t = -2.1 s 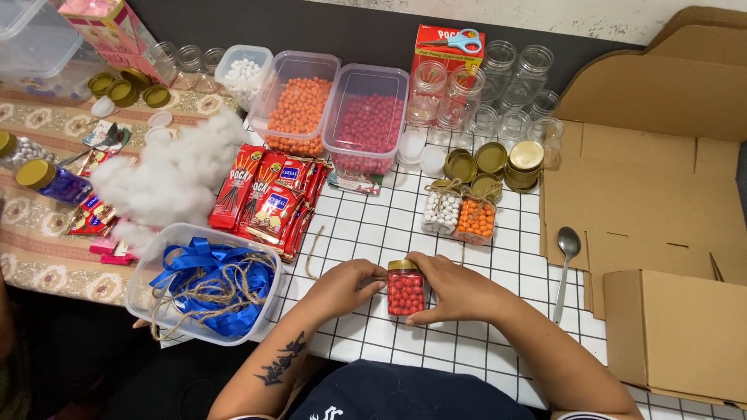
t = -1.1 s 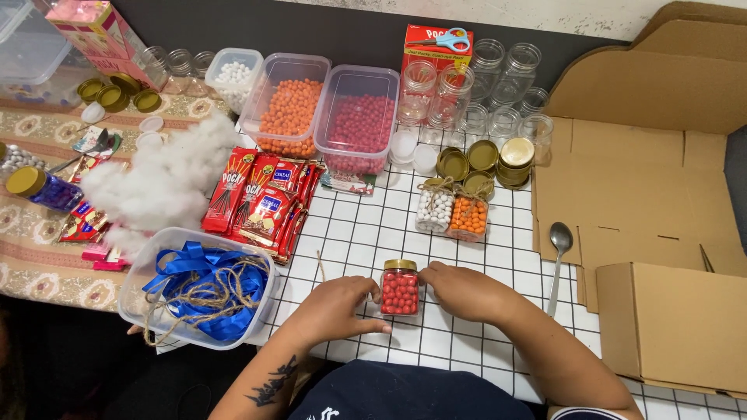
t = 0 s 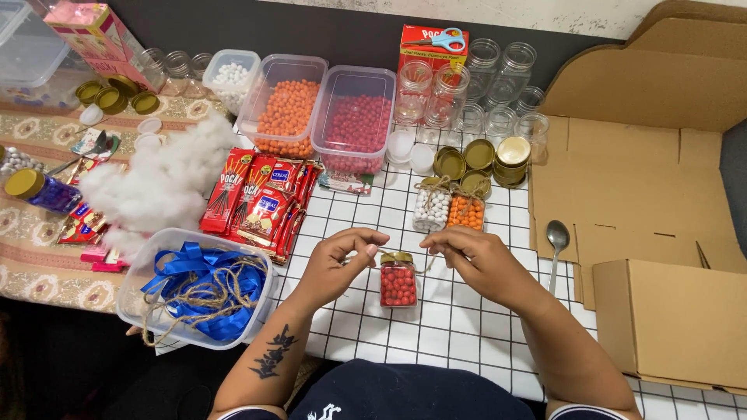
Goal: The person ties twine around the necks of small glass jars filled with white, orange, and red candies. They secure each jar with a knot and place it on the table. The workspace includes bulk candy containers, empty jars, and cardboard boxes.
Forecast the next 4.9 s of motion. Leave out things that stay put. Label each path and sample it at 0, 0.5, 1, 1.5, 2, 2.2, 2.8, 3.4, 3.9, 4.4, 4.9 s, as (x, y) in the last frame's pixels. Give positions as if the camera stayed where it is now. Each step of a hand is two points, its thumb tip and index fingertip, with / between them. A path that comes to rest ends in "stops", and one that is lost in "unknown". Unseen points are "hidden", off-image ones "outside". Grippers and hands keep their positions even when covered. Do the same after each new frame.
piece of jute twine: (388, 254) (393, 250) (376, 262) (378, 262) (380, 263) (380, 263) (379, 264) (414, 255) (397, 252) (389, 253) (375, 247)
left hand: (376, 249)/(371, 268) (370, 239)/(351, 259) (373, 268)/(377, 245) (378, 269)/(382, 259) (375, 272)/(377, 263) (373, 268)/(378, 258) (363, 264)/(352, 267) (399, 257)/(405, 245) (410, 273)/(413, 252) (407, 261)/(409, 256) (392, 247)/(376, 242)
right hand: (440, 246)/(425, 247) (441, 244)/(444, 241) (430, 268)/(419, 262) (412, 318)/(400, 254) (415, 312)/(404, 247) (429, 321)/(409, 246) (439, 262)/(419, 234) (431, 252)/(428, 244) (419, 257)/(414, 255) (403, 255)/(401, 217) (410, 266)/(392, 251)

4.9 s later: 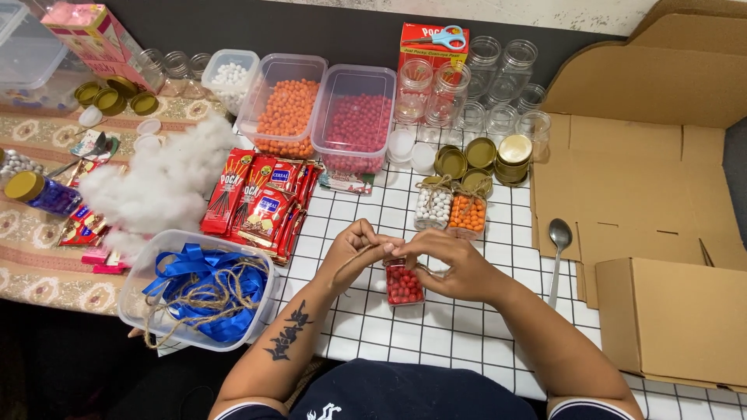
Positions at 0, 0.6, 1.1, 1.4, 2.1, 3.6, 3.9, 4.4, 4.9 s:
piece of jute twine: (376, 247) (398, 259) (396, 259) (401, 260) (401, 263) (397, 262) stops
left hand: (393, 247)/(377, 242) (399, 258)/(401, 271) (377, 257)/(389, 251) (354, 274)/(371, 260) (374, 277)/(375, 249) (385, 248)/(395, 259) (389, 254)/(392, 250) (392, 259)/(395, 247) (396, 263)/(394, 244)
right hand: (411, 266)/(393, 251) (404, 252)/(392, 239) (427, 252)/(414, 239) (447, 256)/(438, 255) (426, 267)/(424, 262) (412, 248)/(407, 258) (409, 248)/(404, 249) (402, 261)/(395, 256) (403, 262)/(394, 255)

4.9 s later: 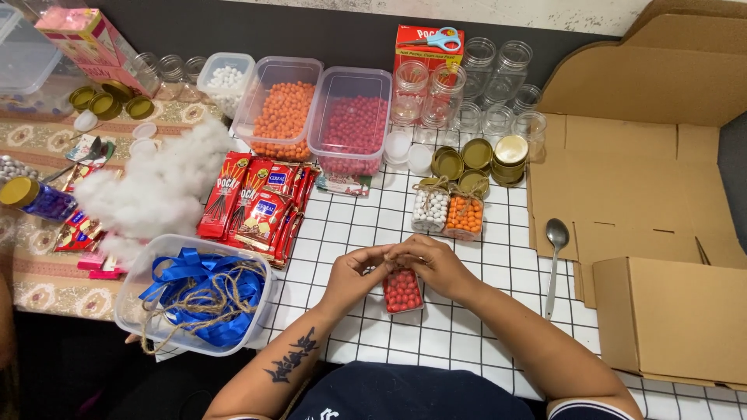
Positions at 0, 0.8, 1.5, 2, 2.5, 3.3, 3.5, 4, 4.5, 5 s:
left hand: (393, 263)/(391, 244) (392, 270)/(394, 257) (396, 264)/(389, 254) (387, 264)/(383, 248) (371, 271)/(373, 255) (373, 259)/(371, 255) (373, 259)/(371, 256) (366, 261)/(383, 250) (394, 278)/(396, 266) (388, 267)/(385, 261)
right hand: (400, 262)/(391, 255) (398, 263)/(395, 254) (403, 261)/(392, 254) (403, 259)/(397, 250) (424, 260)/(420, 260) (424, 261)/(421, 262) (429, 265)/(426, 268) (418, 248)/(413, 240) (410, 268)/(415, 268) (414, 275)/(420, 274)

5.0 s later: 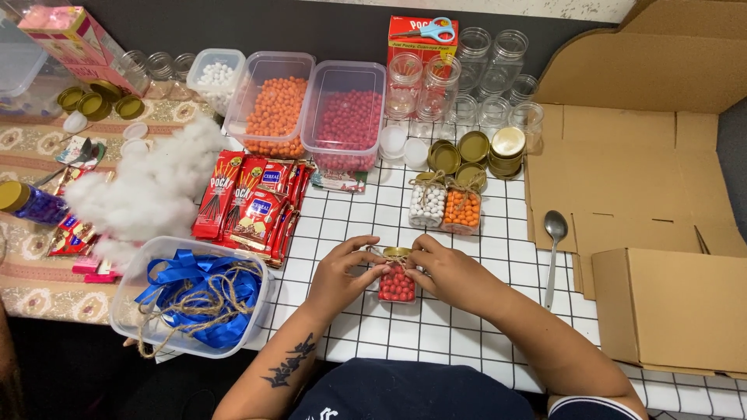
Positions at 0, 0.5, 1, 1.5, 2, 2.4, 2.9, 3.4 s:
left hand: (386, 267)/(383, 261) (383, 268)/(373, 270) (380, 276)/(371, 278) (386, 290)/(376, 291) (386, 276)/(383, 271) (378, 269)/(387, 265) (382, 269)/(384, 264) (392, 274)/(397, 276)
right hand: (413, 274)/(419, 274) (417, 279)/(430, 280) (419, 278)/(429, 274) (401, 268)/(409, 273) (417, 265)/(407, 265) (429, 267)/(414, 262) (419, 265)/(410, 257) (416, 281)/(403, 275)

